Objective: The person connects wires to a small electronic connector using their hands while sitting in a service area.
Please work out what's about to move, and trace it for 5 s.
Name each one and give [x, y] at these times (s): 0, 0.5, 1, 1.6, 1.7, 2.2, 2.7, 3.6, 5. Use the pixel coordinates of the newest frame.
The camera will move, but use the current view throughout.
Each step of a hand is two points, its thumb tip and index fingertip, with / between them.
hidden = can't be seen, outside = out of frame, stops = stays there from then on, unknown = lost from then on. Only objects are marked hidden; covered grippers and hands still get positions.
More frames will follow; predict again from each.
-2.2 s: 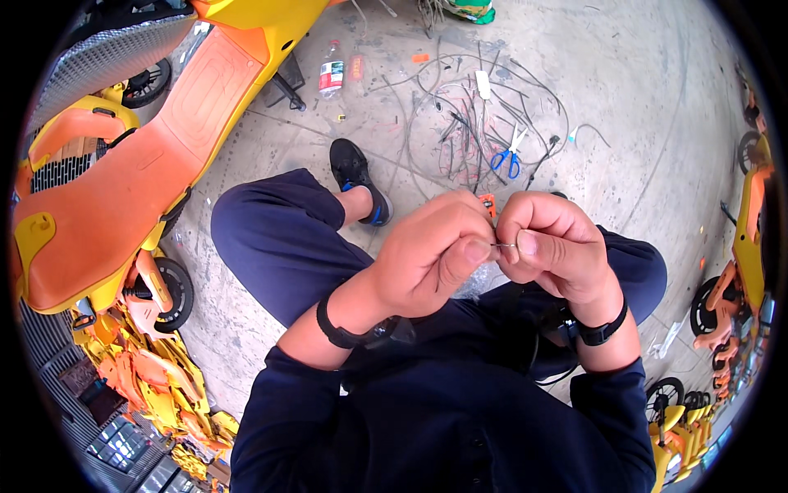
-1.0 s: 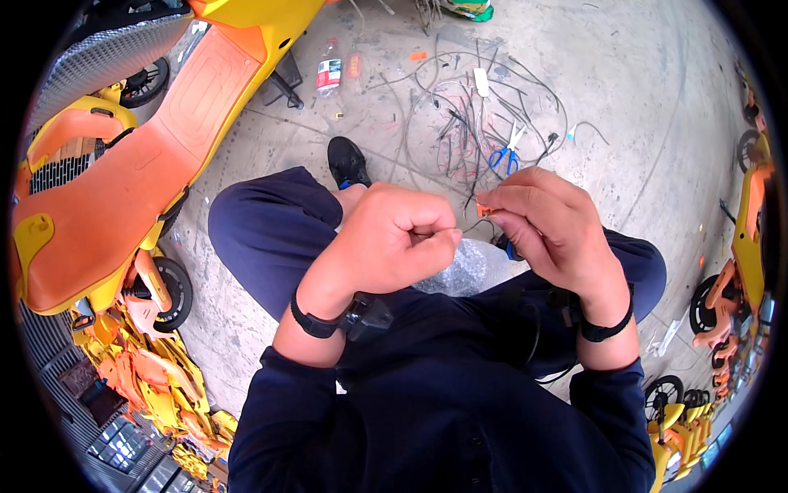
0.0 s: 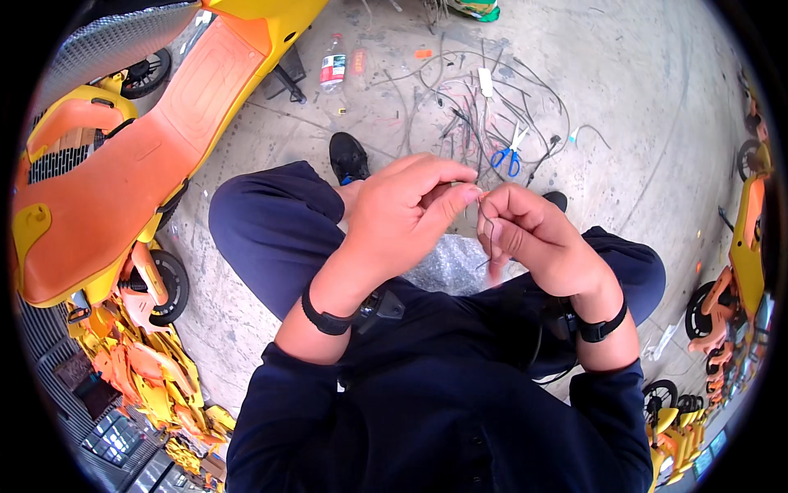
thin black wire: [485, 217] [498, 192] [491, 201] [490, 197] [494, 199] [494, 209] [491, 225] [492, 218] [497, 241]
left hand: [472, 194]/[469, 180] [479, 207]/[480, 158] [487, 207]/[488, 179] [477, 198]/[475, 190] [482, 203]/[478, 193] [481, 207]/[478, 201] [478, 226]/[476, 222] [496, 230]/[484, 220] [500, 245]/[481, 247]
right hand: [490, 229]/[481, 225] [502, 201]/[496, 201] [496, 213]/[494, 205] [501, 216]/[497, 208] [504, 214]/[501, 206] [502, 220]/[498, 212] [506, 231]/[492, 234] [504, 227]/[504, 219] [501, 244]/[504, 242]

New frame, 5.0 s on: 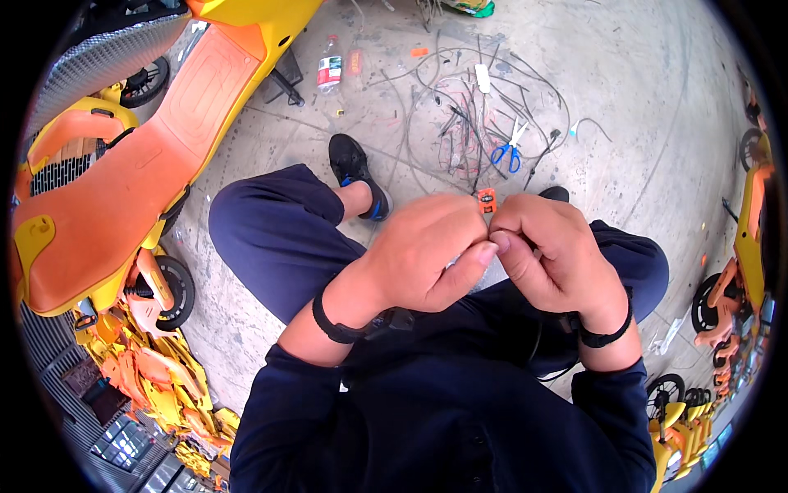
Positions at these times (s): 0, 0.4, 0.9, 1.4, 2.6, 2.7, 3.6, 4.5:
thin black wire: [491, 240] [488, 223] [495, 248] [497, 240] [520, 189] [529, 198] [509, 208] [505, 248]
left hand: [493, 244]/[474, 246] [494, 237]/[468, 242] [478, 241]/[474, 271] [494, 253]/[484, 248] [411, 151]/[418, 147] [440, 154]/[446, 148] [499, 213]/[482, 219] [503, 249]/[486, 250]
right hand: [496, 243]/[498, 241] [495, 232]/[496, 228] [509, 239]/[499, 254] [505, 243]/[503, 244] [616, 233]/[604, 236] [603, 232]/[590, 239] [517, 217]/[510, 217] [515, 246]/[512, 246]

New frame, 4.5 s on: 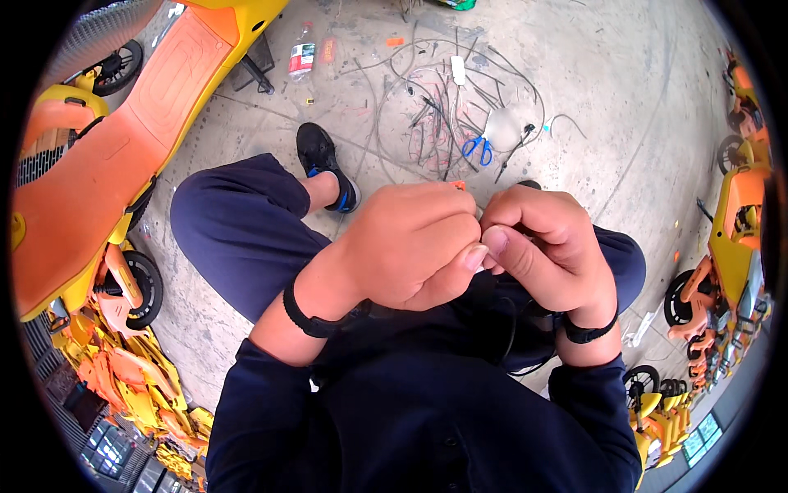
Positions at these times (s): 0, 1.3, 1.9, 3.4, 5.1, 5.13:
thin black wire: [481, 243] [485, 235] [463, 219] [474, 245] [482, 245] [484, 245]
left hand: [480, 244]/[461, 244] [473, 233]/[459, 257] [465, 236]/[453, 234] [446, 231]/[449, 268] [463, 241]/[450, 274] [463, 242]/[449, 276]
right hand: [492, 241]/[489, 241] [500, 223]/[493, 241] [474, 231]/[474, 215] [495, 236]/[474, 252] [496, 236]/[489, 251] [498, 235]/[491, 251]

